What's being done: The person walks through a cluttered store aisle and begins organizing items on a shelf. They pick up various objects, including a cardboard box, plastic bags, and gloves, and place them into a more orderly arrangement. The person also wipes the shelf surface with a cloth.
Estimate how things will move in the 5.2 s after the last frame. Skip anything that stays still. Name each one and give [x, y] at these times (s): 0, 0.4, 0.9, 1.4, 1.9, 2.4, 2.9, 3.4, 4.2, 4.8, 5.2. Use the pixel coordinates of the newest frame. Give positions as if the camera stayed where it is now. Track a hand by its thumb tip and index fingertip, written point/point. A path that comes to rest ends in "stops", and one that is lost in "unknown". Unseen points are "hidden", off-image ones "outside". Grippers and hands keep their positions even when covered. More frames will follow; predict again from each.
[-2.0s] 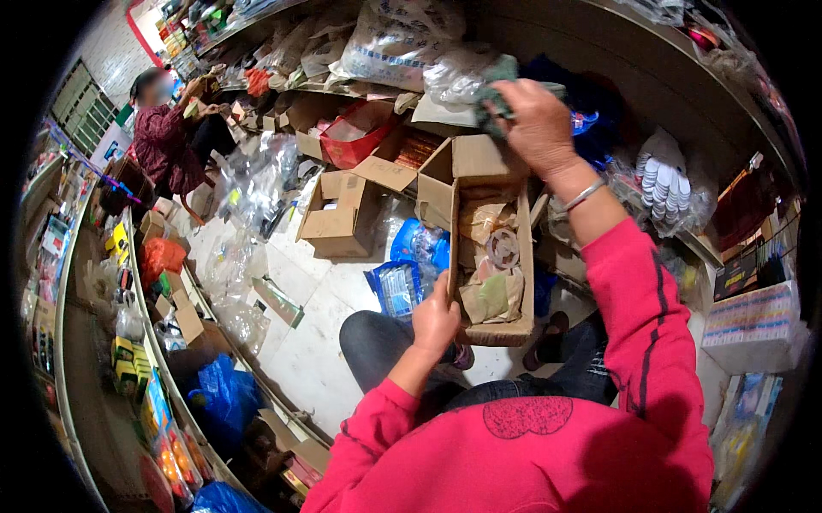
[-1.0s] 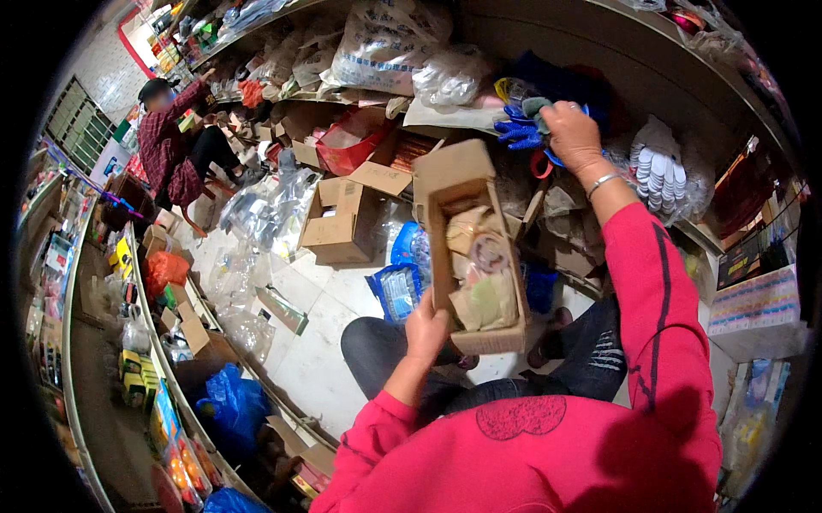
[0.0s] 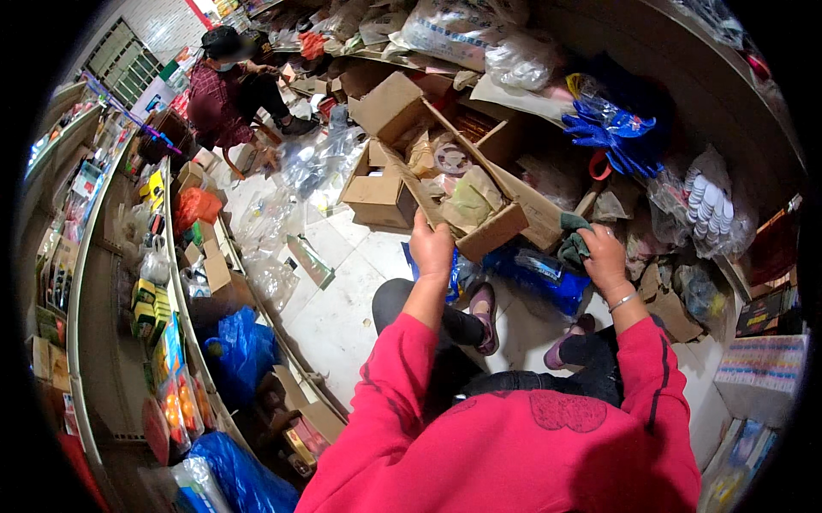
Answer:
small open cardboard box: [443, 173] [421, 168] [363, 229] [377, 306] [374, 304] [374, 304] [374, 304] [374, 304] [374, 304] [374, 304] hidden
green cleaning cloth: [573, 241] [567, 254] [559, 267] [559, 269] [564, 276] [568, 283] [572, 290] [570, 293] [570, 286] [587, 285] [657, 291]
small green and white packet: [471, 199] [471, 199] [471, 199] [471, 199] [381, 316] [382, 323] [376, 319] [385, 319] [396, 329] hidden hidden
left hand: [438, 225]/[430, 206] [419, 220]/[408, 200] [370, 270]/[357, 256] [386, 349]/[379, 338] [397, 340]/[392, 335] [405, 351]/[400, 350] [389, 344]/[384, 339] [390, 340]/[387, 331] [376, 307]/[367, 300] [587, 279]/[584, 260] [665, 300]/[666, 269]
right hand: [590, 252]/[581, 231] [583, 259]/[578, 241] [570, 268]/[571, 256] [564, 287]/[562, 274] [560, 288]/[556, 274] [555, 290]/[550, 278] [564, 293]/[562, 279] [567, 293]/[567, 284] [579, 286]/[585, 279] [610, 270]/[611, 257] [666, 291]/[653, 275]

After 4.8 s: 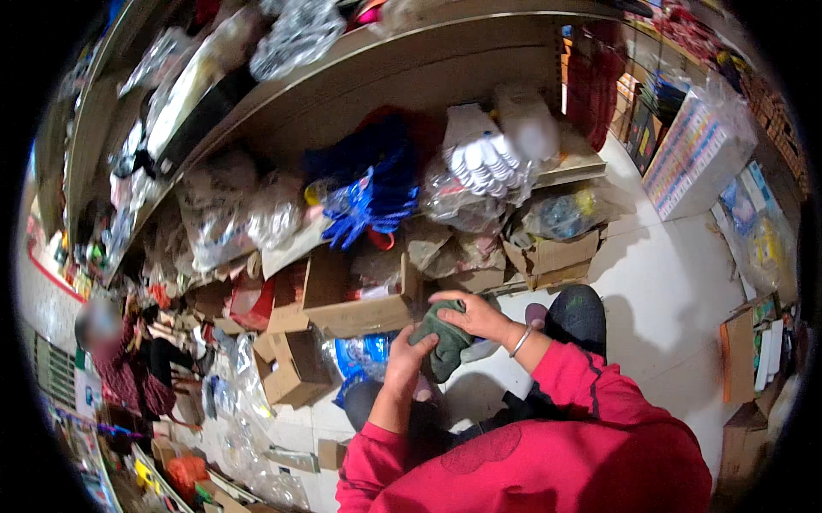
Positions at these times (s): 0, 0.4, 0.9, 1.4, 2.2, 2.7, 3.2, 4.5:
green cleaning cloth: [442, 339] [506, 278] [521, 274] [544, 263] [534, 266] [527, 268] [524, 267] [514, 271]
bundle of white work gloves: [480, 154] [480, 154] [480, 154] [480, 154] [480, 154] [480, 154] [480, 154] [472, 130]
clear plastic bag with red and blue print: [452, 203] [452, 203] [452, 203] [452, 203] [455, 210] [424, 191] [413, 201] [413, 201]
left hand: [435, 337]/[427, 321] [511, 284]/[493, 257] [451, 138]/[437, 140] [428, 154]/[421, 165] [435, 190]/[420, 173] [386, 181]/[381, 177] [419, 144]/[413, 134] [447, 135]/[448, 131]
right hand: [445, 313]/[443, 298] [517, 264]/[496, 264] [541, 250]/[513, 248] [568, 240]/[526, 236] [563, 240]/[523, 235] [555, 242]/[521, 235] [551, 242]/[515, 237] [537, 247]/[508, 247]

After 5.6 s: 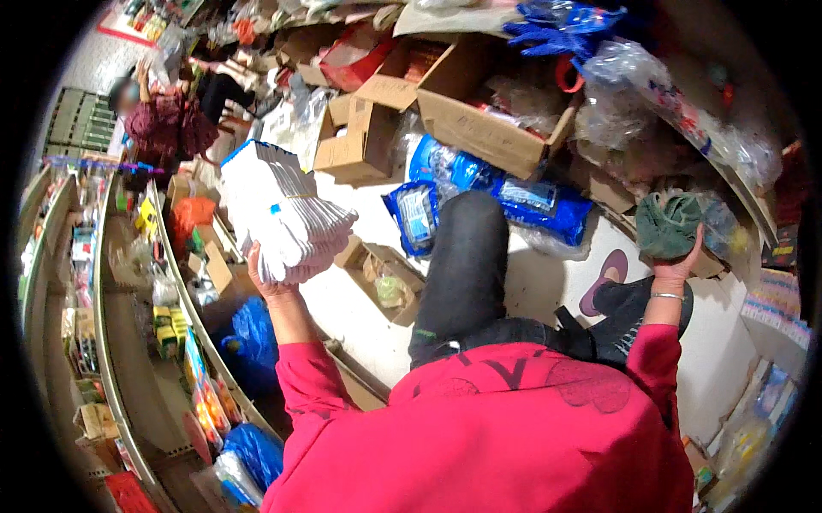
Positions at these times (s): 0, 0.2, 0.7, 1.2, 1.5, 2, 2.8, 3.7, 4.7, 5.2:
green cleaning cloth: [668, 224] [661, 228] [662, 239] [626, 237] [635, 236] [653, 261] [637, 232] [653, 218] [646, 217] [714, 225]
bundle of white work gloves: [283, 214] [311, 241] [410, 209] [417, 217] [409, 208] [420, 211] hidden hidden hidden hidden
plastic bag of white gloves: [749, 151] [749, 151] [749, 151] [749, 151] [749, 151] [749, 151] [749, 151] [741, 121] outside outside
left hand: [255, 248]/[265, 223] [287, 266]/[295, 249] [390, 217]/[391, 209] [422, 224]/[416, 221] [410, 218]/[408, 215] [414, 237]/[411, 238] [593, 108]/[594, 90] [736, 118]/[745, 101] unknown
right hand: [699, 226]/[682, 201] [692, 221]/[674, 203] [692, 225]/[673, 206] [664, 228]/[642, 218] [672, 227]/[650, 211] [681, 243]/[661, 223] [660, 213]/[644, 210] [676, 208]/[658, 203] [672, 208]/[657, 200] [723, 228]/[723, 211]

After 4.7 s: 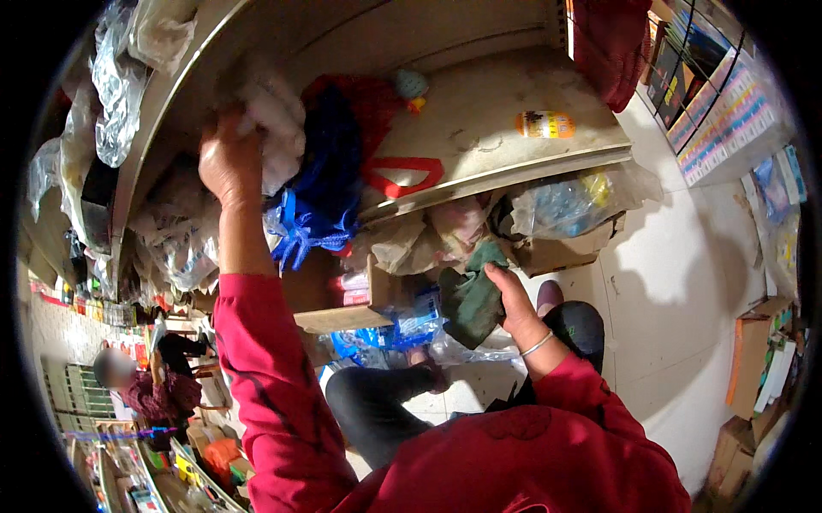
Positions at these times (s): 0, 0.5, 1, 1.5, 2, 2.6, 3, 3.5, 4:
green cleaning cloth: [473, 296] [513, 266] [578, 85] [565, 104] [567, 100] [563, 100] [555, 94] [486, 73] [595, 58]
plastic bag of white gloves: [267, 126] [282, 134] [280, 137] [269, 137] stops
orange and white label: [546, 126] [546, 126] [546, 126] [546, 126] [553, 128] [531, 134] hidden hidden hidden
left hand: [256, 130]/[239, 103] [299, 146]/[269, 114] [289, 146]/[262, 112] [518, 126]/[507, 113] [539, 139]/[532, 115] [515, 145]/[514, 124] [471, 340]/[472, 324] [477, 347]/[472, 341] [481, 342]/[477, 333]
right hand: [491, 263]/[476, 266] [522, 260]/[518, 235] [570, 55]/[588, 37] [571, 103]/[566, 78] [566, 104]/[566, 79] [572, 99]/[565, 79] [553, 99]/[551, 70] [489, 66]/[470, 61] [609, 23]/[606, 16]

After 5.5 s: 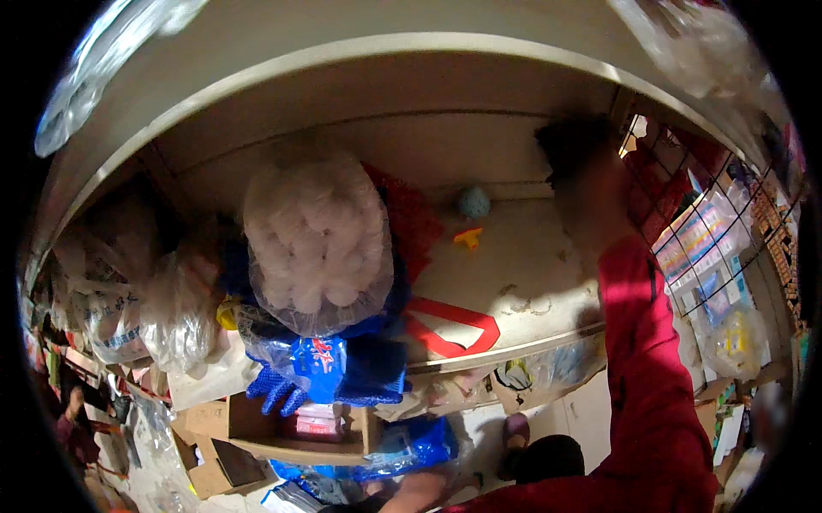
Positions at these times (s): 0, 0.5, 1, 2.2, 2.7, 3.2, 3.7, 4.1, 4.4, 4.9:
green cleaning cloth: [575, 147] [427, 137] [588, 169] [401, 169] [554, 180] [597, 188] [484, 209] [589, 182] [499, 186] [502, 178]
small blue and pink ball toy: [474, 203] [503, 200] [524, 199] hidden [520, 211] [520, 211] [441, 205] [465, 214] [457, 206] [474, 209]
small yellow and orange plastic toy: [469, 239] [469, 239] [469, 239] [469, 239] [469, 239] [469, 239] [449, 248] [456, 243] stops
left hand: [449, 490]/[441, 478] [450, 477]/[440, 477] [462, 480]/[466, 467] [449, 473]/[448, 464] [453, 477]/[462, 467] [445, 478]/[443, 473] [448, 470]/[446, 468] [451, 478]/[446, 477] [452, 480]/[448, 480] [448, 477]/[452, 474]
right hand: [564, 147]/[570, 136] [419, 135]/[405, 121] [601, 143]/[592, 126] [394, 136]/[388, 118] [585, 145]/[589, 127] [615, 153]/[626, 142] [494, 219]/[502, 199] [580, 169]/[587, 162] [488, 179]/[495, 169] [510, 181]/[517, 156]

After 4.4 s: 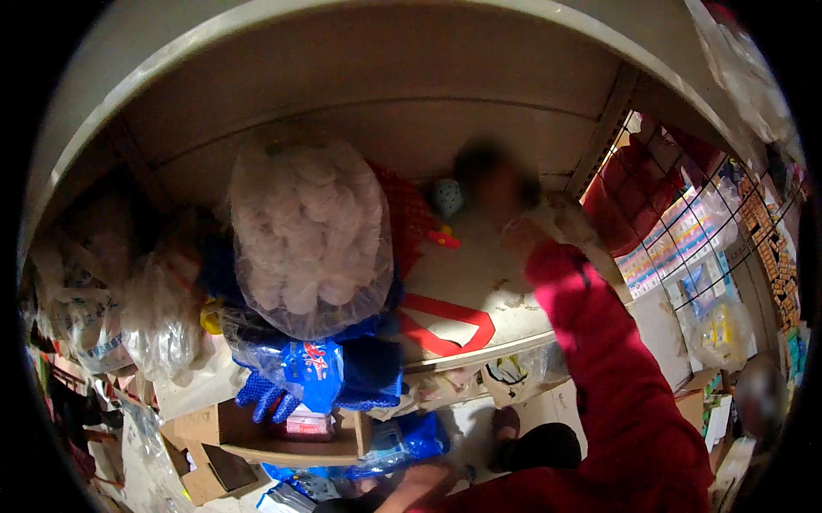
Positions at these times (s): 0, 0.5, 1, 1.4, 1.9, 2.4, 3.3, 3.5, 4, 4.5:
green cleaning cloth: [491, 177] [495, 168] [567, 176] [561, 155] [572, 151] [568, 154] [458, 141] [503, 143] [507, 118] [593, 162]
small blue and pink ball toy: [447, 196] [466, 201] [452, 209] stops
left hand: [448, 476]/[443, 475] [443, 473]/[447, 469] [446, 465]/[447, 460] [448, 465]/[449, 459] [443, 474]/[443, 467] [460, 474]/[459, 465] [448, 470]/[447, 465] [449, 467]/[448, 463] [457, 477]/[451, 472] [454, 476]/[445, 474]
right hand: [480, 169]/[487, 159] [503, 172]/[510, 147] [591, 153]/[598, 135] [589, 124]/[598, 105] [584, 130]/[593, 114] [568, 159]/[579, 141] [437, 123]/[439, 91] [534, 98]/[536, 79] [487, 104]/[484, 82] [594, 157]/[596, 123]

